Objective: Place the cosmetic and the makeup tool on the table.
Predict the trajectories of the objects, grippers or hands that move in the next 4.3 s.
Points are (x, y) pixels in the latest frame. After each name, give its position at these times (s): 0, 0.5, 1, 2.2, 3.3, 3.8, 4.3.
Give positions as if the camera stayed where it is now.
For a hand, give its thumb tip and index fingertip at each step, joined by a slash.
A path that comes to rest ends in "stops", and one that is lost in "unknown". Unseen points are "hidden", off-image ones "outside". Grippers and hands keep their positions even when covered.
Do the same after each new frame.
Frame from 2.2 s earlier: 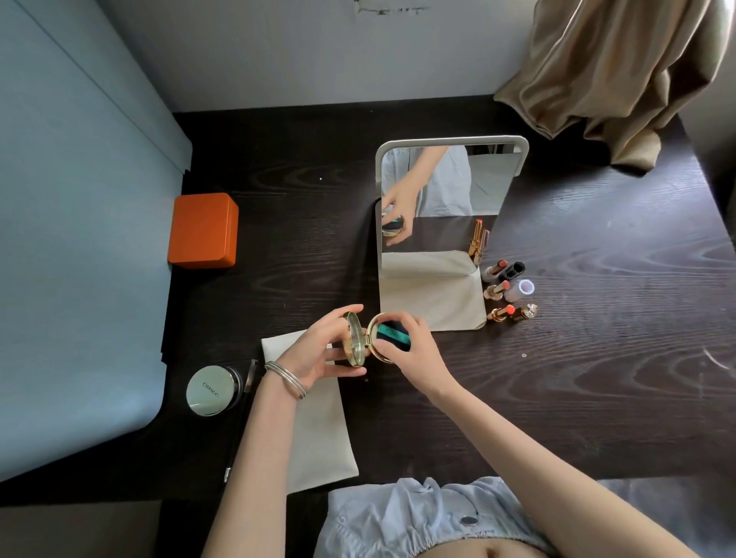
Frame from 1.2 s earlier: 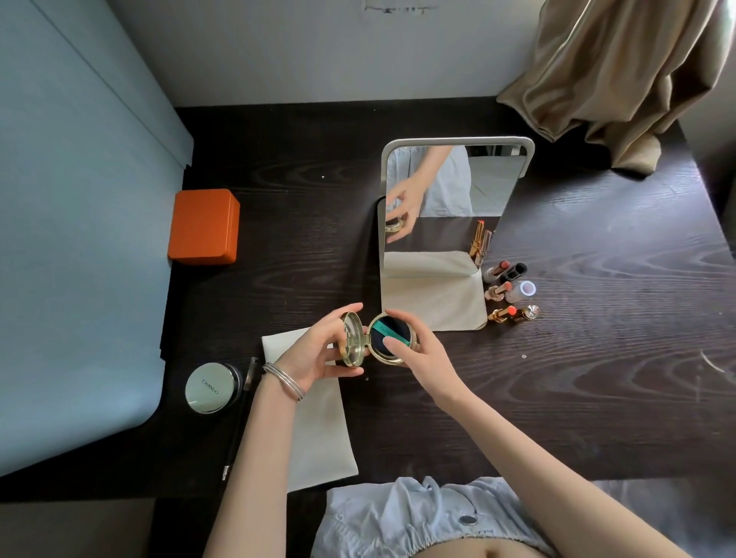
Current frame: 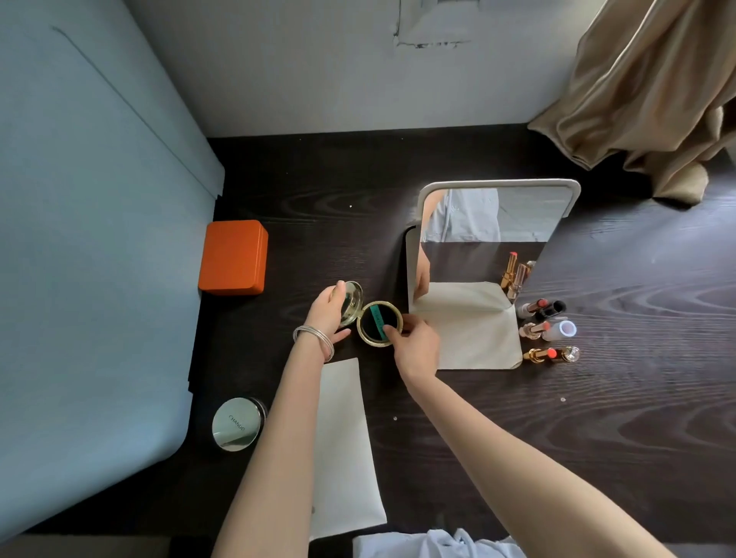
round loose powder jar with white puff: (252, 422) (252, 422) (252, 422) (252, 422) (396, 397) hidden hidden
round silver jar lid with white inside: (237, 423) (237, 423) (237, 423) (237, 423) (384, 399) hidden hidden
left hand: (341, 281)/(342, 285) (339, 281)/(347, 288) (333, 281)/(341, 289) (356, 352)/(355, 333) (411, 411)/(390, 357) (472, 410)/(456, 391) (476, 425)/(472, 378)
right hand: (388, 323)/(398, 318) (392, 324)/(407, 318) (395, 322)/(413, 318) (391, 349)/(400, 334) (394, 366)/(361, 389) (450, 376)/(429, 394) (458, 379)/(431, 385)

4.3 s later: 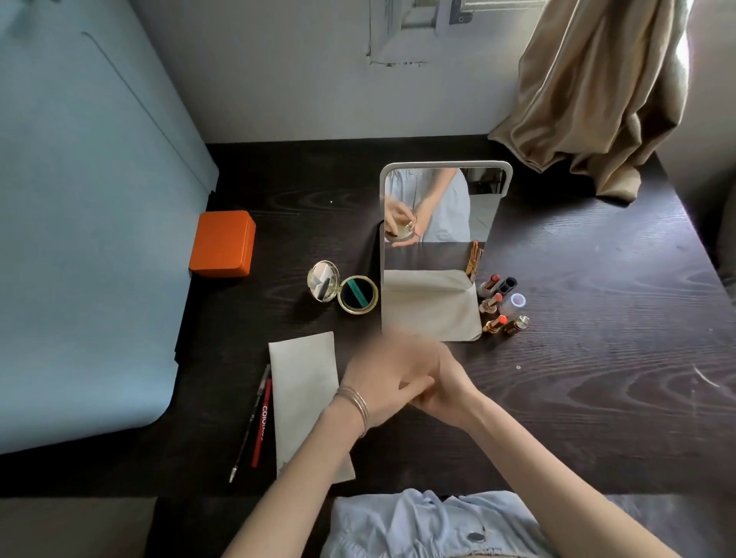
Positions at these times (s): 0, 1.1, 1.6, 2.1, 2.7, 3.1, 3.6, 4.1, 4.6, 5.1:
round loose powder jar with white puff: hidden (412, 378) hidden hidden (408, 356) (395, 354) (390, 354) (384, 356) (364, 352) (355, 338)
round silver jar lid with white inside: hidden (403, 377) (408, 358) (395, 335) (387, 332) (370, 346) (353, 343) (344, 365) (311, 370) (317, 335)
left hand: (432, 374)/(430, 336) (420, 389)/(419, 345) (416, 357)/(396, 353) (407, 328)/(386, 331) (407, 317)/(398, 306) (376, 314)/(380, 306) (347, 315)/(360, 311) (350, 340)/(357, 337) (310, 345)/(322, 343) (305, 315)/(307, 311)
right hand: (420, 342)/(397, 349) (405, 352)/(382, 368) (412, 346)/(384, 359) (407, 334)/(383, 343) (415, 337)/(382, 335) (390, 336)/(378, 336) (378, 371)/(382, 331) (379, 351)/(384, 341) (360, 348)/(366, 339) (357, 331)/(373, 322)

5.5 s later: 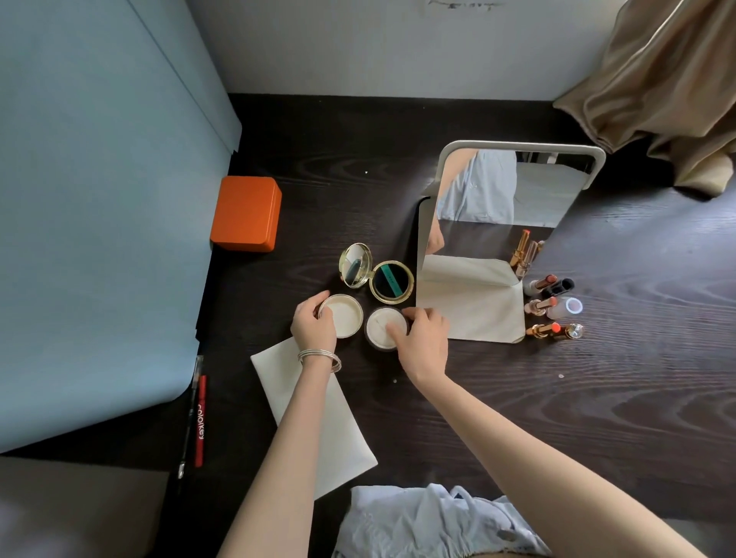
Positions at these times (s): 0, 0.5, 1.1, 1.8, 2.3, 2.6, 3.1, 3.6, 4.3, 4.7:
black eyebrow pencil: (190, 420) (190, 420) (190, 420) (192, 399) (210, 385) (227, 377) (409, 392) (449, 378) (467, 378) (461, 393)
small clear pencil cap: (198, 368) (198, 368) (198, 368) (81, 522) (66, 491) (89, 490) (434, 485) (591, 446) (694, 436) (705, 426)
red eyeliner pen: (201, 421) (201, 421) (201, 421) (197, 415) (211, 397) (226, 392) (415, 421) (476, 427) (483, 403) (488, 386)
small red eyeliner cap: (202, 383) (202, 383) (202, 383) (203, 385) (225, 375) (245, 363) (443, 373) (481, 385) (462, 361) (451, 347)
left hand: (322, 308)/(325, 291) (322, 309)/(325, 289) (333, 341)/(312, 310) (208, 434)/(179, 421) (210, 411)/(193, 401) (230, 399)/(218, 394) (416, 400)/(415, 390) (451, 388)/(452, 379) (472, 356)/(479, 378) (472, 357)/(476, 381)
right hand: (394, 318)/(408, 305) (394, 317)/(408, 307) (402, 354)/(412, 335) (273, 413)/(279, 397) (267, 411)/(273, 401) (298, 405)/(298, 396) (418, 394)/(419, 396) (486, 382)/(483, 400) (471, 345)/(477, 365) (469, 346)/(476, 369)

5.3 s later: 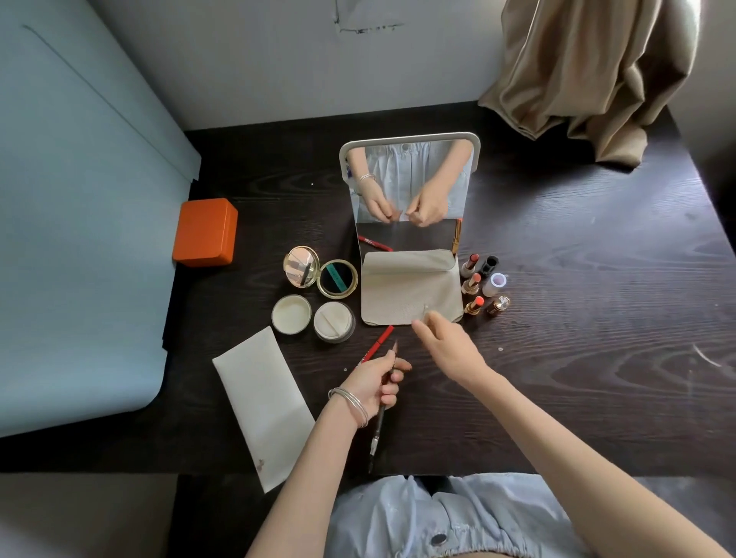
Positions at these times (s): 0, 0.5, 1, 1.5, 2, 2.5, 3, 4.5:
black eyebrow pencil: (383, 405) (450, 351) (480, 337) (484, 337) stops
small clear pencil cap: (427, 311) (478, 334) (504, 329) (509, 326) (497, 329) (484, 332) (486, 324) (517, 319)
red eyeliner pen: (371, 351) (371, 351) (371, 351) (371, 351) (371, 351) (371, 351) (371, 351) (386, 337)
left hand: (395, 352)/(409, 367) (437, 317)/(440, 316) (473, 331)/(475, 339) (477, 328)/(476, 339) (487, 335)/(487, 321) (481, 326)/(480, 318) (483, 324)/(493, 323) (379, 349)/(362, 333)
right hand: (413, 321)/(426, 339) (452, 366)/(474, 362) (491, 352)/(515, 354) (488, 351)/(513, 349) (473, 355)/(454, 329) (485, 341)/(479, 332) (482, 329)/(483, 319) (448, 372)/(446, 375)

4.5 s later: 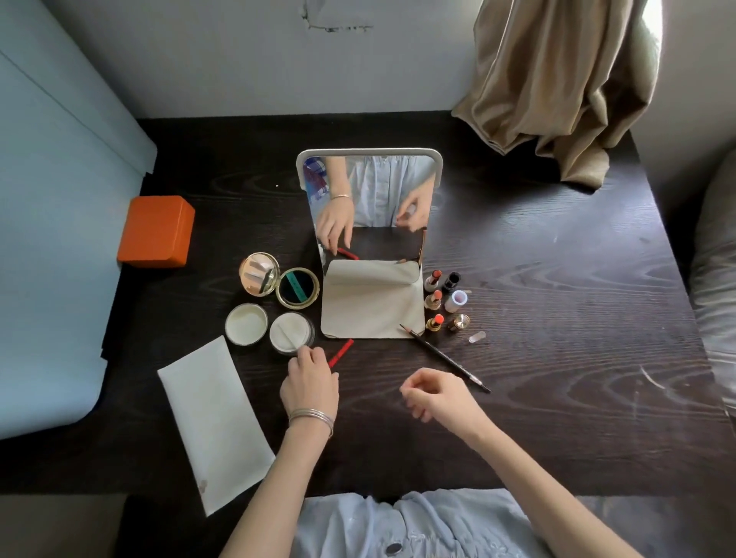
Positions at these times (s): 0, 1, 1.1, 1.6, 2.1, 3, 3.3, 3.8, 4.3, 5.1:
red eyeliner pen: (335, 361) (321, 404) (323, 403) (326, 434) (318, 374) (331, 335) (331, 338) (327, 341) (324, 347) (324, 347)
small red eyeliner cap: (348, 344) (347, 346) (350, 344) (363, 361) (373, 377) (367, 389) (360, 375) (350, 363) (330, 369) (278, 369)
left hand: (336, 364)/(321, 347) (332, 370)/(339, 390) (335, 369)/(341, 388) (340, 401)/(344, 423) (315, 379)/(322, 360) (328, 344)/(319, 336) (331, 349)/(320, 338) (329, 341)/(328, 337) (340, 372)/(339, 357) (287, 372)/(274, 366)
right hand: (404, 391)/(402, 395) (334, 345)/(330, 368) (339, 341)/(333, 366) (470, 296)/(469, 318) (371, 381)/(367, 379) (368, 380)/(363, 393) (360, 368)/(354, 379) (353, 364)/(340, 363) (333, 368)/(325, 363) (338, 385)/(332, 381)

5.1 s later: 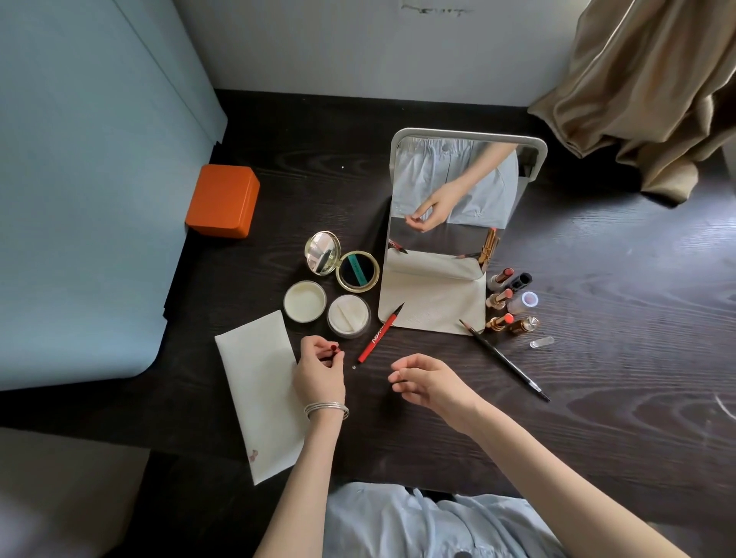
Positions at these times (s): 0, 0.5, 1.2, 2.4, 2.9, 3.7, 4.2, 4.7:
small red eyeliner cap: (333, 350) (324, 342) (321, 332) stops
white leather brush pouch: (266, 395) (266, 395) (266, 395) (266, 407) (259, 457) (420, 462) (423, 455) (414, 462)
left hand: (341, 354)/(331, 346) (332, 344)/(326, 338) (330, 336)/(322, 330) (262, 409)/(246, 405) (280, 447)/(270, 411) (416, 459)/(412, 422) (400, 434)/(402, 417) (391, 447)/(387, 436)
right hand: (396, 373)/(391, 368) (400, 374)/(393, 369) (400, 376)/(393, 370) (316, 402)/(307, 393) (276, 441)/(281, 426) (447, 462)/(437, 443) (451, 459)/(439, 484) (399, 449)/(431, 448)

